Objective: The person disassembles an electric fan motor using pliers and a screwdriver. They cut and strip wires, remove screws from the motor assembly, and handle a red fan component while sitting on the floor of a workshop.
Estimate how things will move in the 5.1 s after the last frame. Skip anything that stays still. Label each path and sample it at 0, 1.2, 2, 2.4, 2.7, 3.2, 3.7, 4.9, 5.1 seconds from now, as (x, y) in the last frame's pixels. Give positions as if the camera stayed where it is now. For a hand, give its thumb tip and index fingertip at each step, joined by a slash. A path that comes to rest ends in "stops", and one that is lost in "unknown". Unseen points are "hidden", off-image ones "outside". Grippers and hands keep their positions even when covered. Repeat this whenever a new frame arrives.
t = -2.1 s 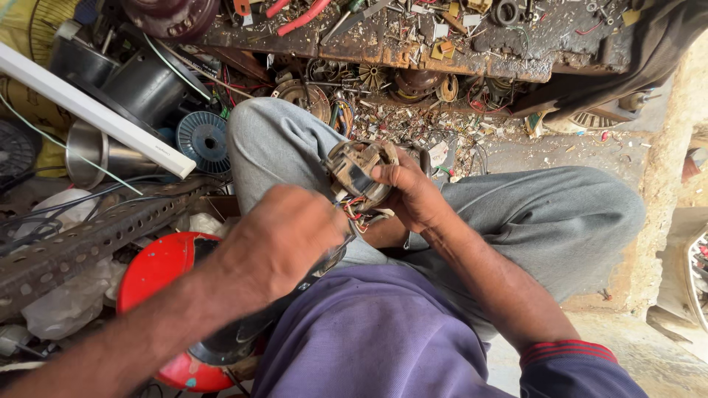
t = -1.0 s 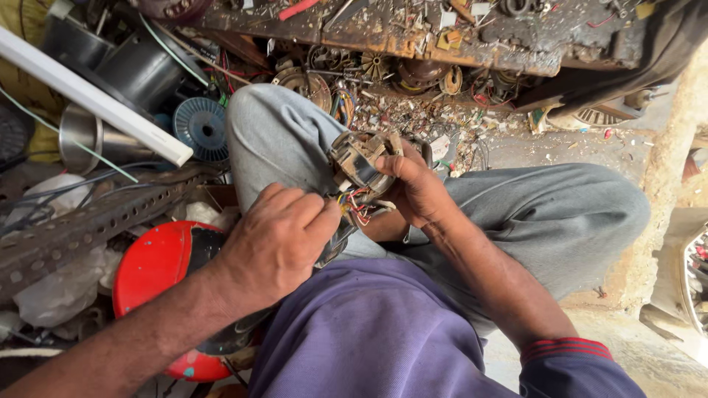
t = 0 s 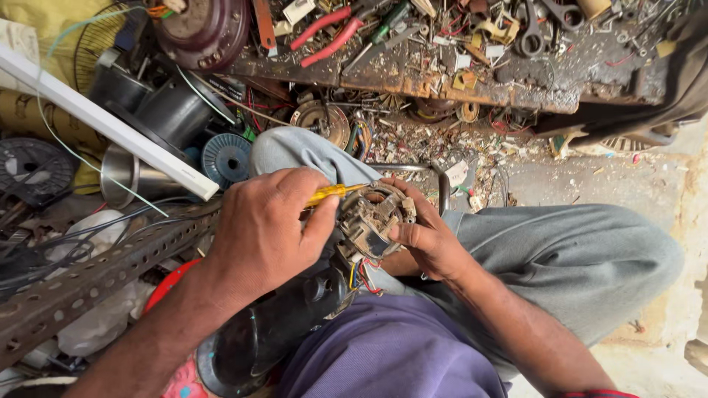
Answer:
table fan with red base, black stand and exposed motor: (293, 301) (293, 302) (285, 309) (299, 306) (299, 296) (322, 280) (312, 278) (303, 301) (303, 302)
yellow screwdriver: (330, 193) (330, 190) (344, 186) (352, 184) (373, 141) (398, 89) (417, 51) stops
red-handled pliers: (337, 30) (337, 30) (337, 30) (337, 30) (337, 30) (337, 30) outside (440, 378) (415, 323)
left hand: (334, 201)/(321, 193) (342, 197)/(323, 192) (347, 203)/(332, 208) (353, 208)/(342, 195) (351, 203)/(352, 203) (397, 61)/(407, 38) (348, 52)/outside (396, 353)/(382, 319) (393, 325)/(379, 309)
right hand: (394, 233)/(384, 182) (390, 231)/(382, 183) (389, 234)/(381, 185) (395, 233)/(382, 186) (404, 226)/(387, 181) (408, 212)/(391, 175) (406, 214)/(391, 173) (419, 186)/(383, 177) (421, 186)/(384, 177)

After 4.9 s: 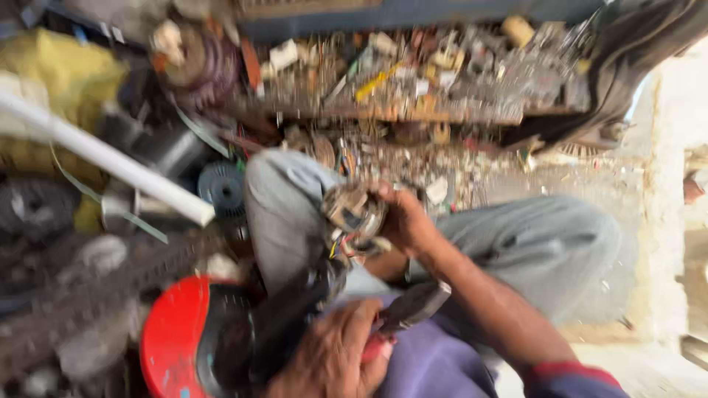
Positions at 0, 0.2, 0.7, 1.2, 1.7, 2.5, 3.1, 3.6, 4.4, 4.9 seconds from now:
table fan with red base, black stand and exposed motor: (293, 304) (293, 305) (303, 309) (287, 305) (292, 286) (283, 304) (284, 302) (286, 303) (290, 297) (288, 321)
red-handled pliers: (396, 321) (382, 291) (277, 244) (292, 217) (322, 70) (315, 71) stops
left hand: (375, 331)/(359, 301) (374, 312)/(361, 300) (285, 268)/(266, 234) (292, 228)/(290, 211) (326, 99)/(308, 73) (345, 209)/(356, 197) (348, 204)/(357, 192) (364, 196)/(366, 194) (277, 268)/(260, 241) (187, 326)/(161, 324)

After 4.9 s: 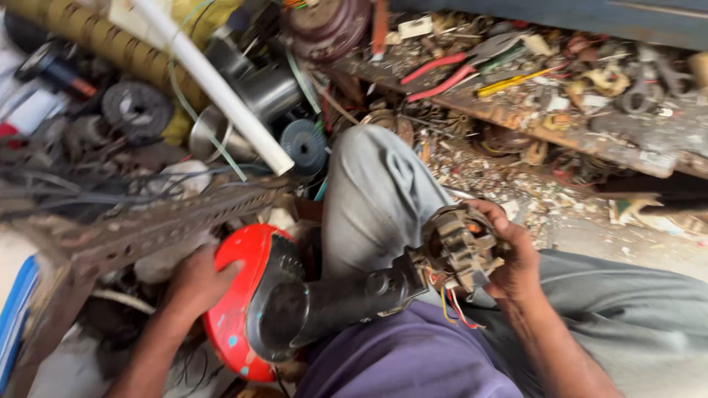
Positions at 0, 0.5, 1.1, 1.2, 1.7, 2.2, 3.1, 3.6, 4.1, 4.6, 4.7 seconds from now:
table fan with red base, black stand and exposed motor: (345, 301) (365, 261) (472, 103) (474, 101) (473, 109) (464, 125) (455, 125) (473, 128) (488, 110) (488, 96) (477, 94)
left hand: (242, 260)/(218, 247) (227, 224)/(196, 202) (354, 14)/outside (360, 5)/outside (359, 50)/(327, 24) (442, 215)/(446, 202) (476, 244)/(476, 230) (514, 221)/(526, 206) (600, 152)/(623, 127) (634, 111)/(667, 90) (642, 98)/(683, 59)
right hand: (504, 223)/(471, 204) (613, 210)/(557, 188) outside outside outside/(701, 92) outside/(682, 98) outside/(693, 141) outside/(696, 133) outside/(692, 109) outside/(707, 111) outside

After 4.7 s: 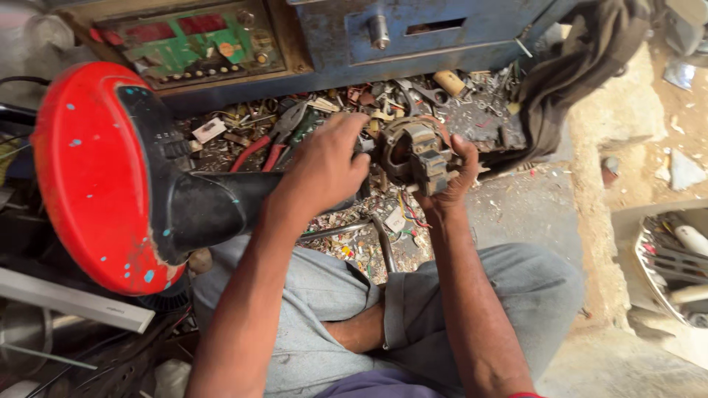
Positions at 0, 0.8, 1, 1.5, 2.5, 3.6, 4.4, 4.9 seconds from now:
table fan with red base, black stand and exposed motor: (254, 199) (271, 209) (272, 211) (286, 201) (285, 200) (281, 202) (295, 200) (288, 201)
left hand: (362, 154)/(367, 115) (94, 203)/(94, 215) (105, 195)/(104, 215) (373, 271)/(358, 234) (374, 201)/(371, 191) (376, 199)/(383, 200) (371, 194)/(379, 193) (372, 193)/(378, 186)
right hand: (460, 135)/(421, 116) (447, 146)/(419, 125) (442, 146)/(415, 128) (422, 149)/(408, 134) (424, 136)/(422, 134) (420, 131)/(413, 144) (433, 231)/(426, 219) (426, 209)/(416, 203)

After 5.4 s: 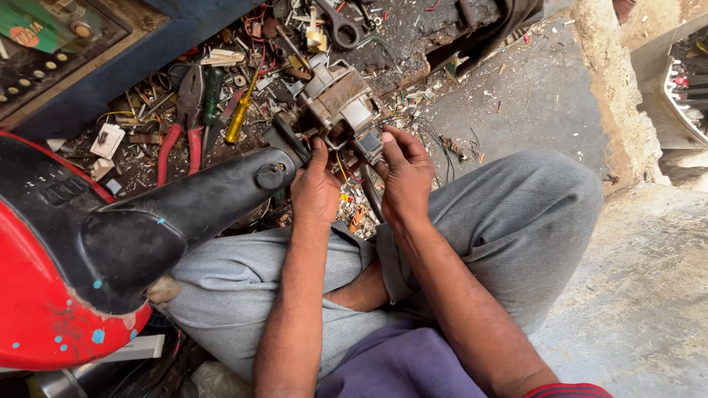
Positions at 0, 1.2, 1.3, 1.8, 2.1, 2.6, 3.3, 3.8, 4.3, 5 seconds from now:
table fan with red base, black stand and exposed motor: (221, 197) (212, 203) (213, 200) (213, 199) (213, 199) (210, 197) (210, 199) (197, 241) (141, 324) (243, 251)
left hand: (318, 146)/(330, 139) (314, 144)/(326, 137) (314, 145)/(322, 135) (313, 144)/(321, 134) (315, 152)/(323, 140) (331, 185)/(322, 170) (376, 163)/(333, 51) (391, 202)/(314, 46) (378, 300)/(354, 97) (252, 342)/(214, 274)
right hand: (390, 137)/(389, 129) (378, 152)/(376, 148) (378, 152)/(374, 148) (380, 152)/(375, 148) (378, 151)/(374, 148) (386, 145)/(377, 150) (422, 139)/(382, 147) (430, 136)/(385, 124) (417, 123)/(339, 130) (392, 108)/(333, 115)

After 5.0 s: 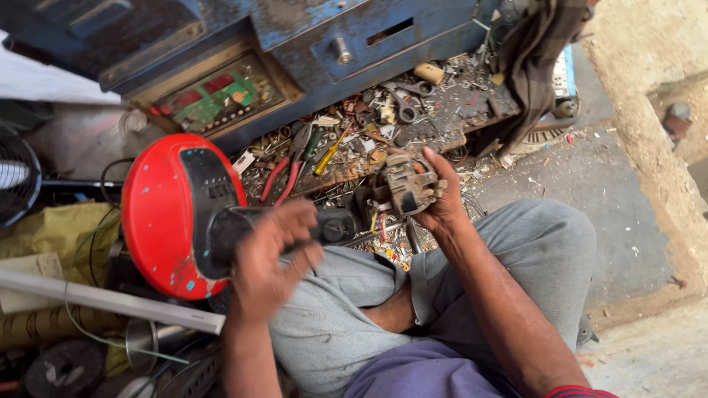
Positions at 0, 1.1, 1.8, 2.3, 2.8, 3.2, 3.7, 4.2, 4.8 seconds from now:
table fan with red base, black stand and exposed motor: (315, 227) (314, 220) (294, 221) (309, 215) (299, 211) (256, 208) (262, 208) (256, 210) (267, 212)
yellow screwdriver: (330, 153) (330, 153) (330, 153) (330, 153) (314, 94) (420, 139) hidden hidden hidden
left hand: (318, 252)/(307, 210) (227, 369)/(241, 335) (286, 356)/(284, 341) (322, 149)/(321, 149) (307, 106)/(306, 89) (402, 138)/(407, 134) (417, 150)/(416, 148) (449, 144)/(446, 140) (447, 140)/(445, 121)
right hand: (430, 147)/(392, 151) (434, 150)/(412, 152) (429, 141)/(393, 144) (426, 138)/(390, 144) (428, 139)/(393, 141) (428, 142)/(404, 146) (425, 143)/(402, 148) (427, 151)/(404, 150) (428, 149)/(409, 149)

